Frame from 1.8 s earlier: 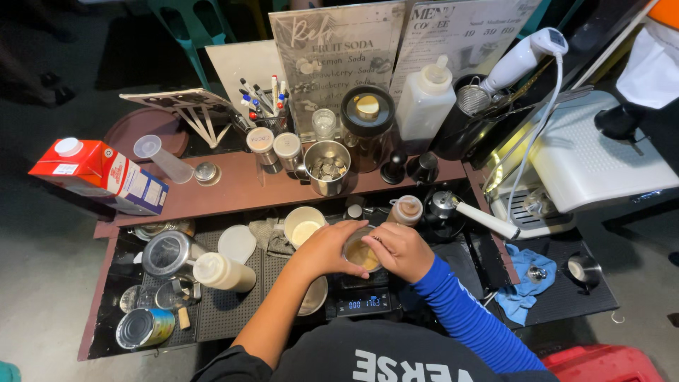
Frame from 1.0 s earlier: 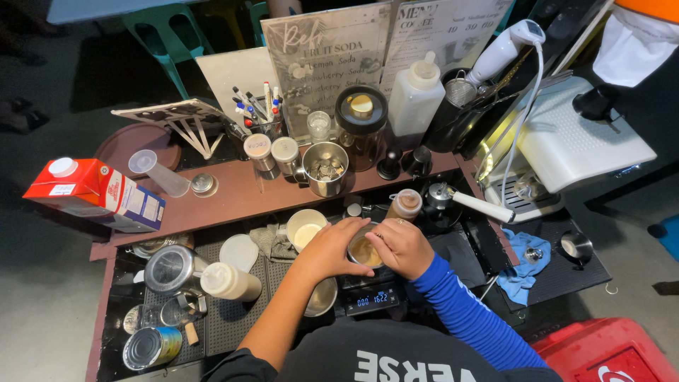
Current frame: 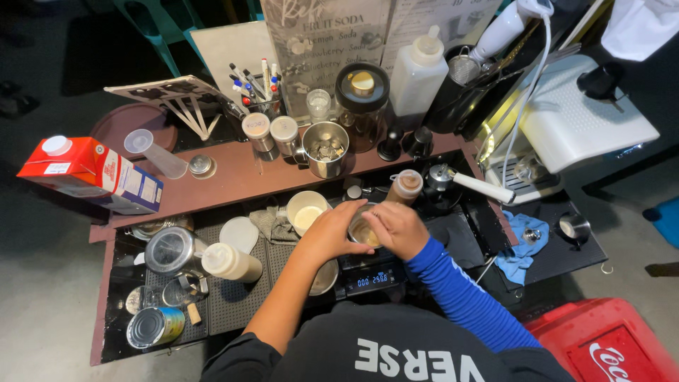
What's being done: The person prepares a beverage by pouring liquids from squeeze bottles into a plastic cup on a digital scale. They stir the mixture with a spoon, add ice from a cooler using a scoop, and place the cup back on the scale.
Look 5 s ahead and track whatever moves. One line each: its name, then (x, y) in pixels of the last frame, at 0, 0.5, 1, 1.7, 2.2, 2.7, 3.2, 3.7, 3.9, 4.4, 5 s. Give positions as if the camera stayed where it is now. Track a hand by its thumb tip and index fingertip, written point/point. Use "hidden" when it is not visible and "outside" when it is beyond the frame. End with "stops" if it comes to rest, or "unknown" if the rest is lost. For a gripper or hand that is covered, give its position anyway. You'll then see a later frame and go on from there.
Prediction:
long twisted metal bar spoon: (370, 226) (371, 233) (369, 239) (373, 226) (381, 231) (382, 222) (368, 232) (371, 225) (373, 225) (385, 227) (390, 220)
right hand: (366, 223)/(369, 221) (369, 224)/(374, 222) (368, 231)/(374, 231) (376, 224)/(380, 224) (382, 218)/(386, 220) (385, 213)/(388, 215) (373, 224)/(376, 222) (371, 219)/(375, 219) (369, 220)/(374, 217) (385, 213)/(391, 215) (391, 209)/(396, 212)

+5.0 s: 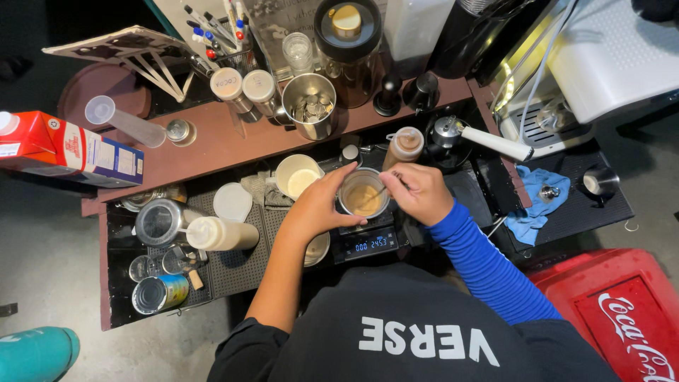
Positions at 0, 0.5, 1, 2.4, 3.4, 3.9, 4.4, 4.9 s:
clear plastic cup with beige mixture: (316, 248) (316, 248) (316, 248) (298, 249) stops
long twisted metal bar spoon: (383, 189) (380, 183) (404, 196) (280, 262) (277, 264) (284, 257) (281, 257) (278, 257)
left hand: (362, 225)/(355, 162) (362, 223)/(354, 160) (364, 225)/(357, 159) (298, 283)/(280, 213) (291, 280)/(282, 209) (292, 282)/(285, 210) stops
right hand: (384, 176)/(390, 179) (384, 175)/(387, 177) (431, 176)/(429, 182) (281, 253)/(288, 251) (273, 251)/(276, 247) (278, 246)/(285, 247) (279, 253)/(279, 248) (280, 248)/(283, 241)

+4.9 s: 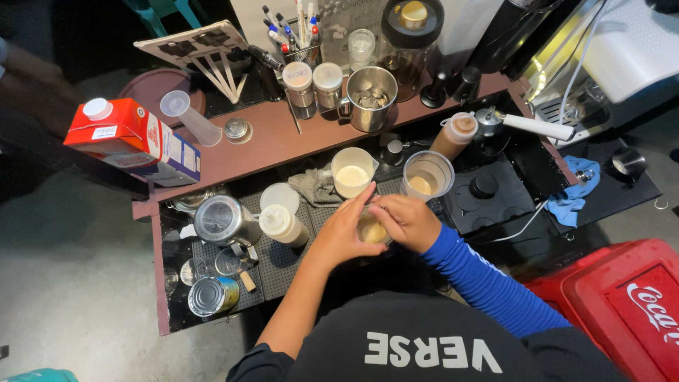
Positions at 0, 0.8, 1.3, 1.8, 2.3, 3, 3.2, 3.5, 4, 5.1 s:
left hand: (382, 251)/(372, 184) (382, 252)/(369, 188) (384, 248)/(365, 190) (384, 243)/(361, 190) (391, 240)/(373, 185) (389, 237)/(368, 181) (392, 238)/(367, 181) (391, 238)/(365, 181) (392, 239)/(364, 180) (396, 234)/(345, 178)
right hand: (375, 213)/(376, 208) (380, 200)/(378, 202) (372, 207)/(377, 208) (373, 203)/(377, 206) (373, 205)/(375, 204) (369, 216)/(369, 213) (370, 215)/(368, 211) (372, 208)/(372, 204) (366, 215)/(367, 212) (365, 215)/(362, 209)

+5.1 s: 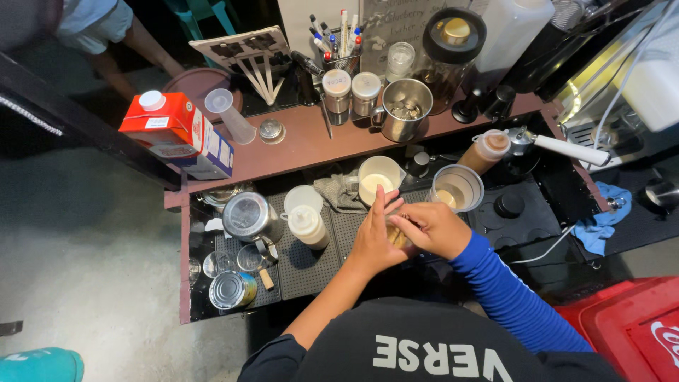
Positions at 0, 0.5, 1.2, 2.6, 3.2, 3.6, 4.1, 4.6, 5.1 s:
clear plastic cup with beige mixture: (398, 233) (390, 234) (392, 238) (387, 231) (389, 238) (392, 236) (377, 224) (375, 221) (369, 213)
long twisted metal bar spoon: (399, 232) (401, 233) (402, 232) (404, 218) (401, 218) (407, 213) (426, 209) outside (658, 239)
left hand: (423, 244)/(378, 185) (409, 253)/(372, 199) (410, 259)/(371, 198) (408, 255)/(370, 193) (408, 257)/(364, 195) (409, 255)/(363, 194) (406, 238)/(354, 187) (467, 241)/(433, 202) (581, 225)/(570, 239)
right hand: (396, 222)/(393, 217) (399, 224)/(402, 222) (404, 222)/(406, 222) (406, 209)/(410, 211) (396, 210)/(404, 212) (424, 204)/(421, 204) (447, 208)/(446, 209) outside outside

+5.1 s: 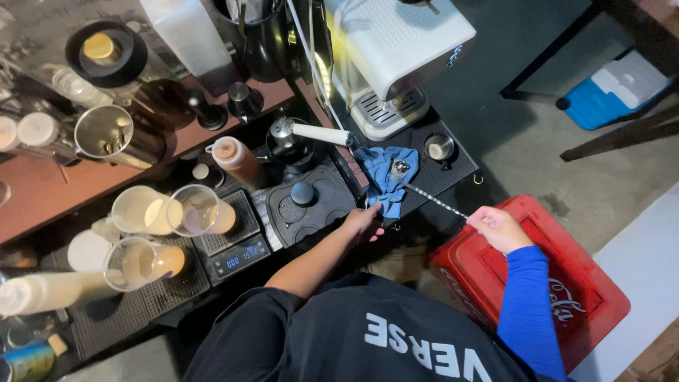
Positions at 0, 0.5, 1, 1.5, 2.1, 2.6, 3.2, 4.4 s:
long twisted metal bar spoon: (435, 201) (421, 206) (426, 210) (426, 219) (454, 207) (419, 210) (313, 71) hidden
blue cleaning cloth: (386, 178) (389, 180) (383, 167) (388, 169) (386, 169) (382, 168) (352, 192) (352, 192)
left hand: (381, 202)/(380, 216) (390, 200)/(384, 209) (404, 213)/(396, 185) (407, 218)/(394, 184) (408, 214)/(394, 184) (398, 234)/(389, 207) (252, 233)/(256, 202) outside/(25, 316)
right hand: (467, 218)/(465, 220) (451, 222)/(453, 225) (440, 222)/(445, 224) (446, 237)/(450, 242) (484, 233)/(491, 235) (428, 221)/(434, 223) (373, 135)/(378, 143) unknown

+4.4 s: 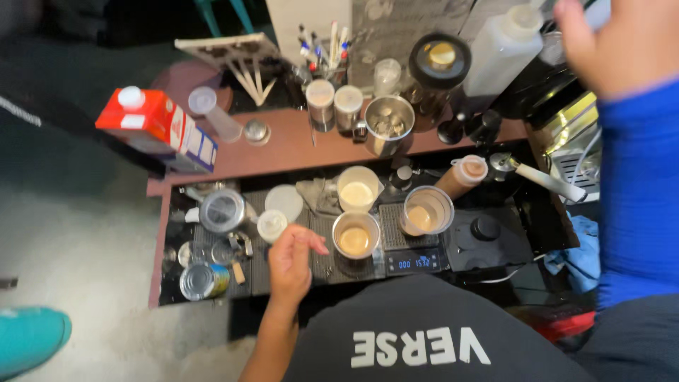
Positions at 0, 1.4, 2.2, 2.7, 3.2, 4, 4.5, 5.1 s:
clear plastic cup with beige mixture: (355, 237) (356, 240) (477, 326) outside outside outside outside outside
left hand: (306, 234)/(317, 244) (372, 256)/(352, 219) (466, 354)/(501, 313) outside outside outside outside outside

